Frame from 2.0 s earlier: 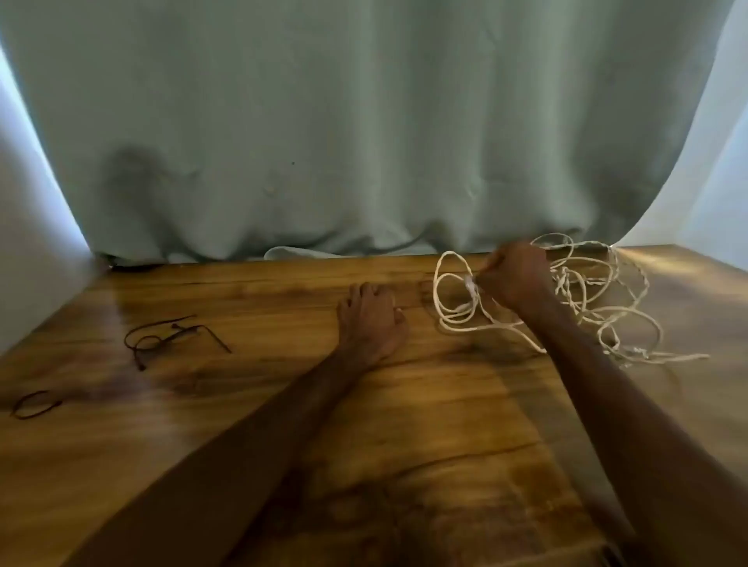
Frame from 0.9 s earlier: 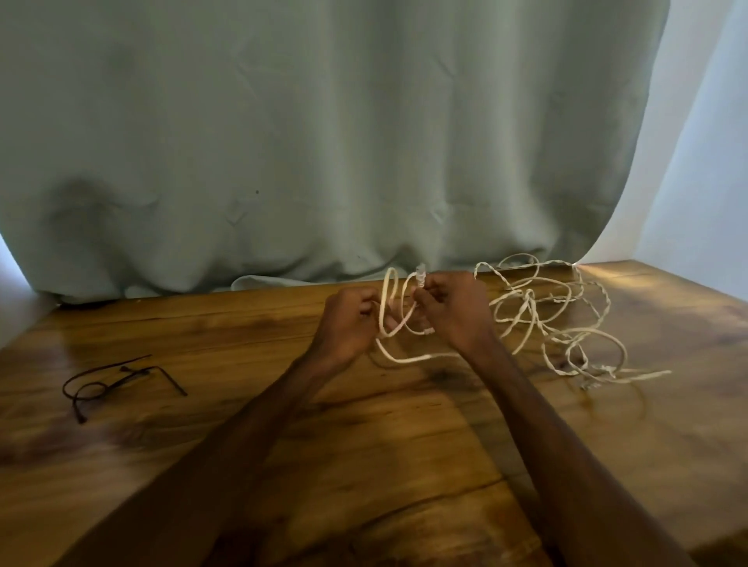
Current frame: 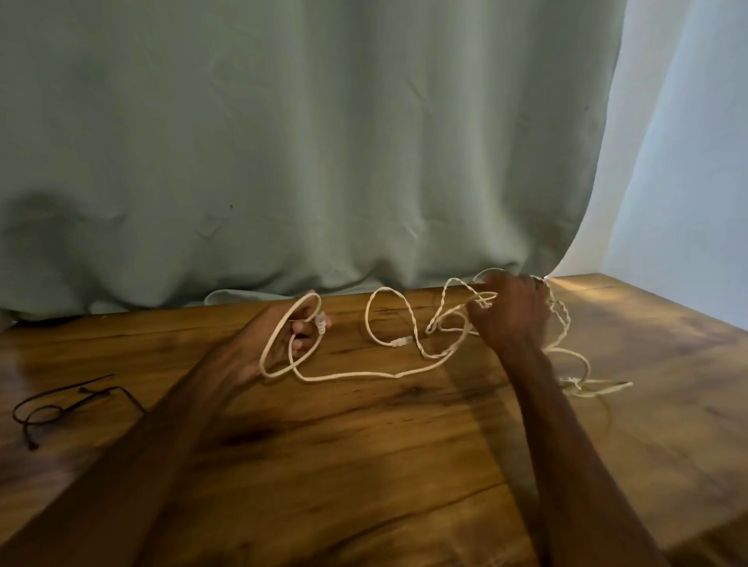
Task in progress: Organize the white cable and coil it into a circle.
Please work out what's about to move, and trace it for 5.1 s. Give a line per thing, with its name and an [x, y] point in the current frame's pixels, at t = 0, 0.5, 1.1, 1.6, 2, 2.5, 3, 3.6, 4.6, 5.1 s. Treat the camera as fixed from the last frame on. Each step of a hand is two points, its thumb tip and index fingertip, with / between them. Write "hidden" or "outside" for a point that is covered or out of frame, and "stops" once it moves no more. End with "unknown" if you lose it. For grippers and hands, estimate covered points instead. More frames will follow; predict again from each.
white twisted cable: [547, 339] [543, 343] [477, 266] [459, 234] [466, 265] [418, 227] [422, 294] [443, 246] [326, 191] [217, 177]
white twisted cable: [415, 345] [415, 355] [441, 347] stops
left hand: [327, 295]/[323, 324] [355, 280]/[359, 276] [448, 230]/[444, 251] [384, 169]/[410, 163] [441, 194]/[473, 195] [289, 172]/[298, 158] [404, 316]/[394, 231] [426, 195]/[418, 230] [215, 114]/[237, 142] [87, 114]/[97, 127]
right hand: [471, 305]/[482, 289] [461, 330]/[460, 306] [468, 275]/[492, 240] [475, 278]/[478, 264] [420, 292]/[419, 290] [465, 266]/[466, 299] [462, 274]/[451, 276] [438, 272]/[451, 285] [429, 294]/[432, 303] [361, 357]/[375, 302]

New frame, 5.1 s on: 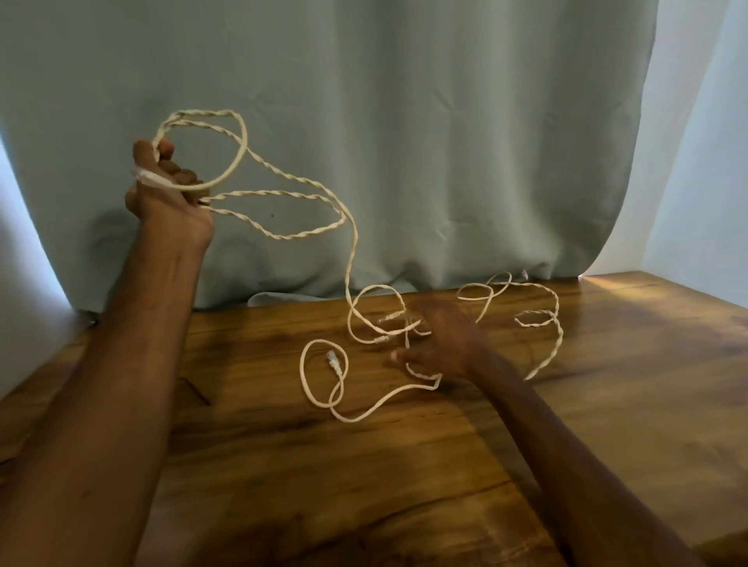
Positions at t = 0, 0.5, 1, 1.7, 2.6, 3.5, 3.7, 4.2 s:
white twisted cable: [269, 193] [305, 215] [385, 210] [392, 220] [333, 218] [377, 318] [399, 312] [401, 338]
white twisted cable: [421, 362] [421, 362] [421, 362] [421, 362] [546, 326] [521, 323] stops
left hand: [160, 143]/[169, 154] [197, 161]/[214, 170] [355, 169]/[361, 197] [398, 209]/[386, 202] [353, 206]/[342, 205] [348, 246]/[357, 273] [334, 242]/[334, 247] [418, 318]/[396, 303]
right hand: [395, 354]/[407, 302] [450, 290]/[444, 299] [476, 255]/[459, 229] [453, 251]/[450, 233] [446, 344]/[449, 328] [383, 309]/[375, 303] [402, 295]/[393, 289] [408, 290]/[409, 283]

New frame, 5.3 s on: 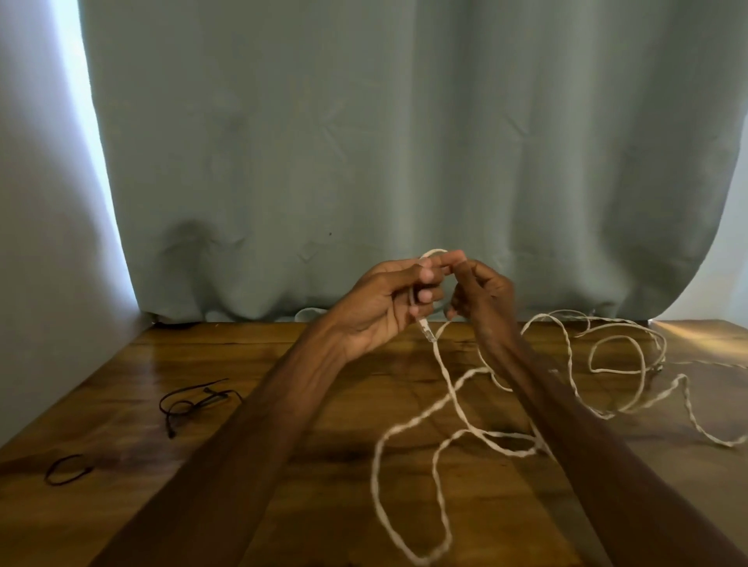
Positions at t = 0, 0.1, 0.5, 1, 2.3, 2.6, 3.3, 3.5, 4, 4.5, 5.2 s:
white twisted cable: [450, 397] [467, 408] [477, 428] [487, 425] [424, 393] [396, 398] [418, 392] [433, 374] [442, 385] [443, 410] [430, 349]
left hand: [433, 272]/[459, 264] [433, 281]/[455, 265] [415, 281]/[430, 275] [396, 297]/[403, 272] [409, 293]/[433, 304] [401, 286]/[409, 293] [386, 304]/[396, 292] [403, 293]/[415, 327] [422, 294]/[450, 309] [399, 307]/[404, 277] [385, 314]/[391, 331]
right hand: [460, 258]/[444, 272] [452, 274]/[438, 287] [406, 331]/[396, 341] [385, 360]/[368, 366] [414, 314]/[397, 329] [384, 344]/[369, 361] [417, 307]/[426, 337] [444, 299]/[439, 314] [431, 309]/[419, 328] [386, 340]/[372, 355] [410, 331]/[409, 353]

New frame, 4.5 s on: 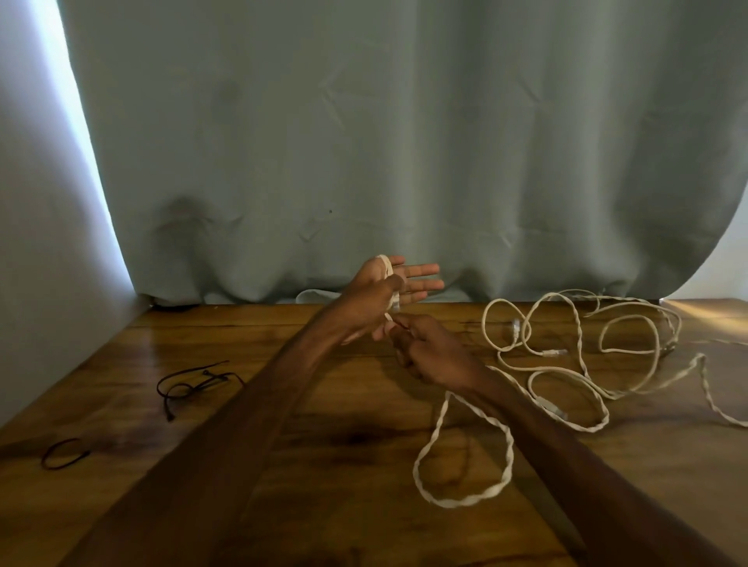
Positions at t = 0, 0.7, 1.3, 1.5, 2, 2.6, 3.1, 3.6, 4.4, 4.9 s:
white twisted cable: [450, 392] [437, 329] [433, 296] [413, 289] [398, 253] [406, 272] [428, 298] [386, 280] [372, 301] [388, 306]
left hand: [403, 286]/[409, 255] [389, 293]/[395, 311] [388, 257]/[369, 275] [350, 249]/[342, 261] [298, 266]/[297, 268] [395, 262]/[391, 282] [435, 266]/[422, 299] [403, 251]/[424, 254] [371, 266]/[377, 251] [385, 297]/[398, 300]
right hand: [390, 320]/[375, 336] [416, 310]/[415, 333] [432, 316]/[429, 321] [435, 316]/[425, 313] [489, 266]/[494, 261] [448, 308]/[434, 254] [449, 287]/[443, 281] [390, 323]/[394, 326] [386, 350]/[404, 363] [411, 307]/[406, 309]

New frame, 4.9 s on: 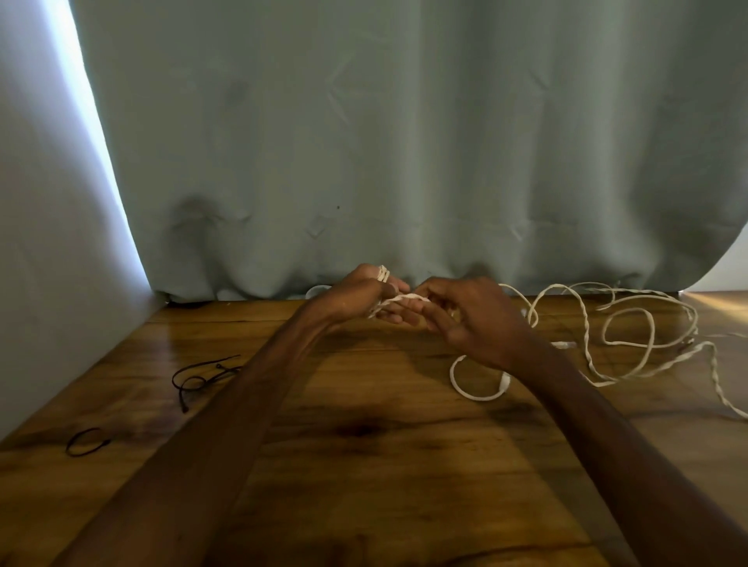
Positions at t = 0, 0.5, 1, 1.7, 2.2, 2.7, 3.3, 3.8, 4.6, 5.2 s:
white twisted cable: [395, 299] [425, 301] [421, 278] [383, 283] [393, 314] [420, 306] [416, 283] [391, 294] [397, 288] [424, 274]
left hand: [392, 291]/[406, 294] [440, 269]/[455, 315] [432, 248]/[453, 258] [377, 240]/[384, 233] [387, 293]/[395, 293] [429, 267]/[446, 344] [434, 267]/[453, 272] [395, 269]/[406, 262] [404, 275]/[413, 314] [435, 255]/[460, 268]
right hand: [417, 300]/[412, 302] [448, 275]/[448, 289] [416, 310]/[418, 324] [398, 306]/[392, 335] [400, 330]/[394, 341] [460, 267]/[446, 286] [426, 317]/[414, 317] [384, 338]/[374, 339] [465, 249]/[446, 263] [440, 304]/[427, 323]

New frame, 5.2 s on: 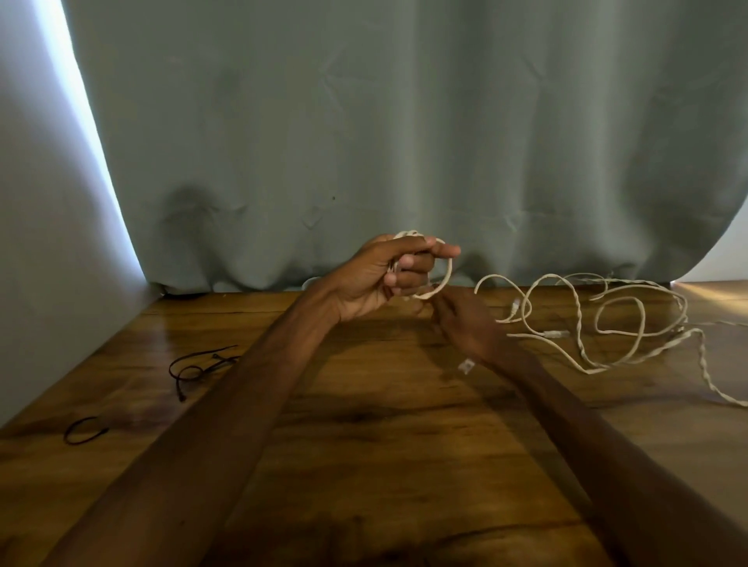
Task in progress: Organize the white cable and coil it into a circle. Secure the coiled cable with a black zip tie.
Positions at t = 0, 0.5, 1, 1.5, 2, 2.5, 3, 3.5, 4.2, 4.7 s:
white twisted cable: [418, 263] [368, 275] [402, 291] [431, 297] [445, 300] [434, 308] [430, 303] [442, 318] [336, 340] [252, 294]
left hand: [430, 244]/[454, 256] [375, 271]/[389, 277] [420, 250]/[418, 294] [451, 250]/[432, 283] [457, 251]/[444, 296] [416, 271]/[427, 299] [395, 263]/[416, 305] [457, 296]/[455, 326] [331, 315]/[342, 338] [237, 274]/[249, 294]
right hand: [435, 293]/[422, 312] [376, 332]/[379, 353] [431, 263]/[428, 272] [459, 247]/[427, 274] [480, 254]/[450, 300] [465, 265]/[447, 305] [448, 272]/[430, 321] [474, 273]/[464, 308] [362, 305]/[337, 329] [250, 364]/[263, 375]

